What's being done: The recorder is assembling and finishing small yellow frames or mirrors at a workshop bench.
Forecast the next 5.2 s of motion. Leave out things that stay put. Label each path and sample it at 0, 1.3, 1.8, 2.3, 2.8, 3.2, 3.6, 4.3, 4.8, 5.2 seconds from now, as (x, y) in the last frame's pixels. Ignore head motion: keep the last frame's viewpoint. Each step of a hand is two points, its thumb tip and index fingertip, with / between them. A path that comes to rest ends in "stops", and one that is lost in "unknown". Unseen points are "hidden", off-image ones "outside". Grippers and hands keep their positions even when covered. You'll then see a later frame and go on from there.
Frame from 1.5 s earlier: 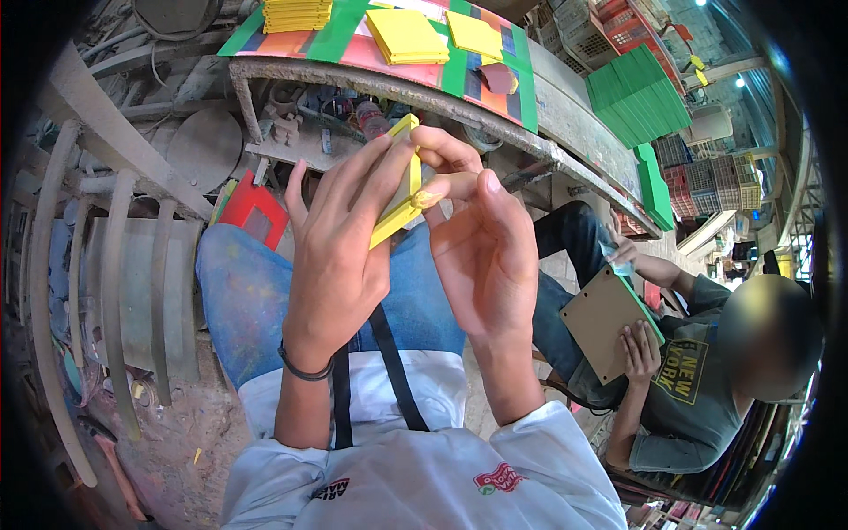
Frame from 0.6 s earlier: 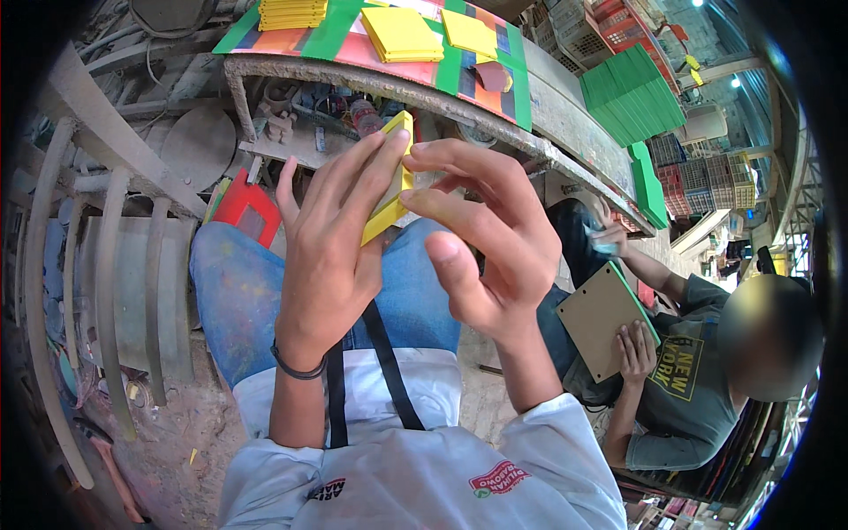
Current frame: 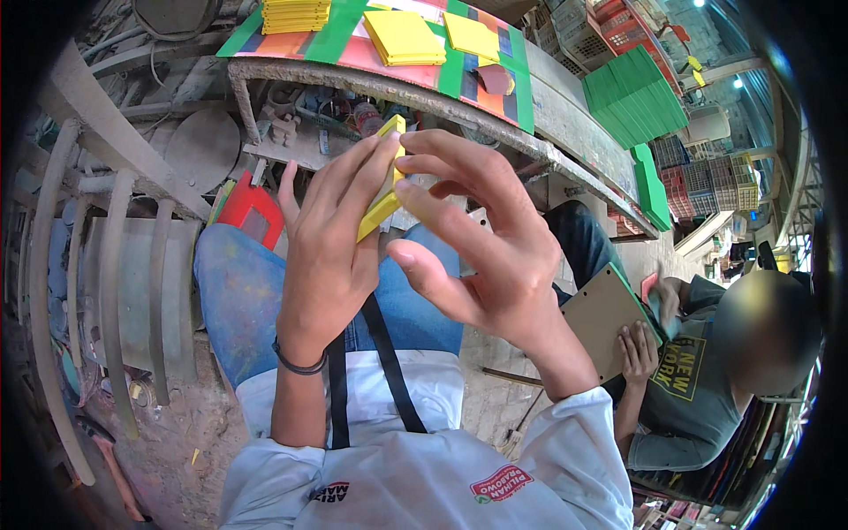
yellow square wooden panel: (382, 178) (357, 171) (362, 172) (357, 170) (355, 172) (375, 177) (418, 199) (413, 199) (409, 196) (405, 193)
left hand: (361, 223)/(395, 143) (356, 174)/(345, 132) (364, 172)/(350, 135) (358, 174)/(345, 137) (354, 178)/(343, 139) (371, 191)/(373, 148) (396, 227)/(433, 169) (392, 233)/(431, 165) (385, 231)/(427, 163) (382, 227)/(422, 160)
right hand: (395, 245)/(402, 192) (446, 269)/(452, 261) (443, 254)/(453, 241) (444, 257)/(452, 246) (446, 260)/(454, 246) (488, 242)/(478, 230) (484, 250)/(468, 223) (455, 239)/(436, 215) (447, 233)/(427, 209) (447, 230)/(425, 207)

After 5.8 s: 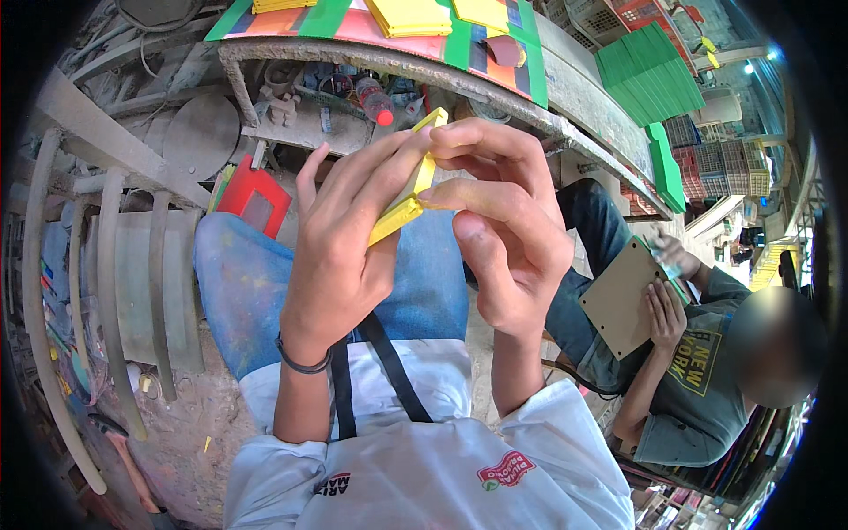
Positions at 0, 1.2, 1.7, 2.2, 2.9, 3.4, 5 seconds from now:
yellow square wooden panel: (407, 178) (408, 181) (410, 182) (408, 169) (397, 159) stops
left hand: (386, 211)/(424, 139) (386, 213)/(423, 142) (387, 214)/(425, 143) (389, 203)/(443, 136) (399, 198)/(436, 141) (403, 200)/(435, 142) (389, 200)/(434, 140)
right hand: (457, 221)/(430, 196) (458, 226)/(434, 198) (459, 229)/(434, 201) (466, 222)/(483, 155) unknown

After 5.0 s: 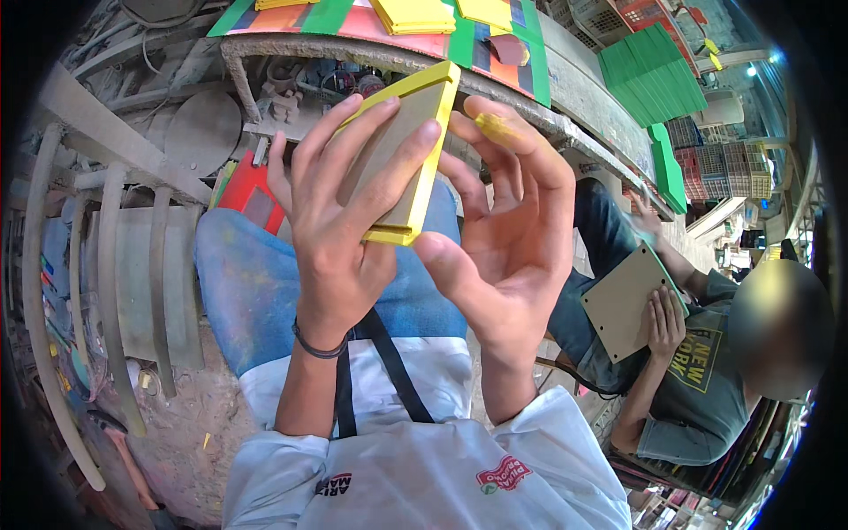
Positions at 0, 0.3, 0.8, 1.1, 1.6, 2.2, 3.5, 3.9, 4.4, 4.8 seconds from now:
right hand: (428, 237)/(494, 115) (433, 232)/(484, 117) (424, 221)/(477, 111) (431, 217)/(474, 111) (404, 232)/(465, 109) (410, 224)/(467, 104) (406, 232)/(459, 115) (403, 230)/(457, 117) (439, 212)/(495, 112) (504, 182)/(529, 115)

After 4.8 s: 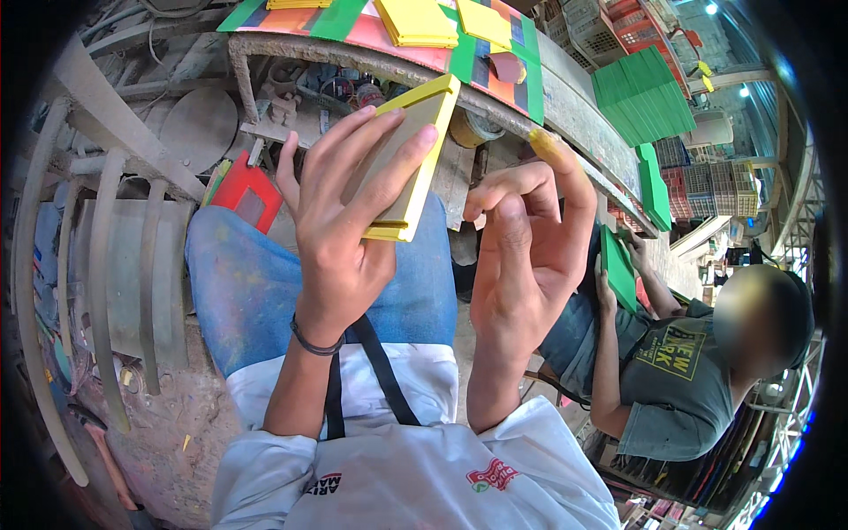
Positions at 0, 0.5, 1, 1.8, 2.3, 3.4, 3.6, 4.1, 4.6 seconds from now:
right hand: (506, 198)/(533, 137) (441, 261)/(414, 232) (439, 261)/(405, 231) (439, 246)/(406, 227) (439, 248)/(409, 227) (440, 250)/(405, 233) (438, 249)/(403, 231) (435, 245)/(403, 226) (446, 242)/(412, 223)

